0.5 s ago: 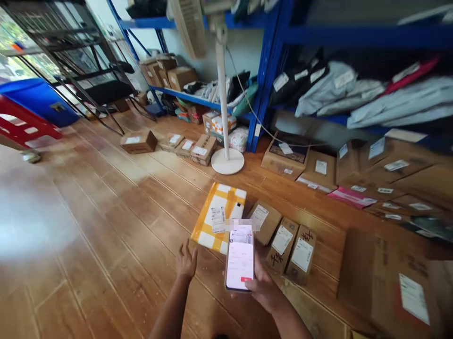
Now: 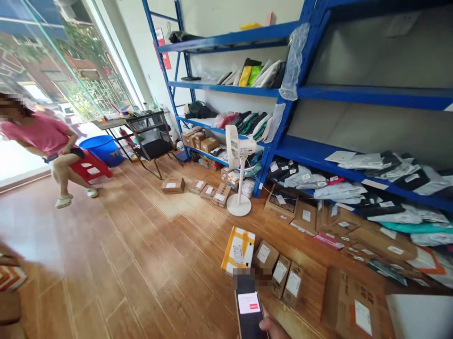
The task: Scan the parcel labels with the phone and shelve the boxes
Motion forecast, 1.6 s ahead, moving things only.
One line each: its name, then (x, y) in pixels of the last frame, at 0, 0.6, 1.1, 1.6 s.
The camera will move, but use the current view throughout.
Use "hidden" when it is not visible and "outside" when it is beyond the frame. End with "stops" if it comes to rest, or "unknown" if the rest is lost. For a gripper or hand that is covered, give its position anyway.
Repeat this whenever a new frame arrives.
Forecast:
black smartphone: (242, 260) (213, 232) (190, 193) (191, 209)

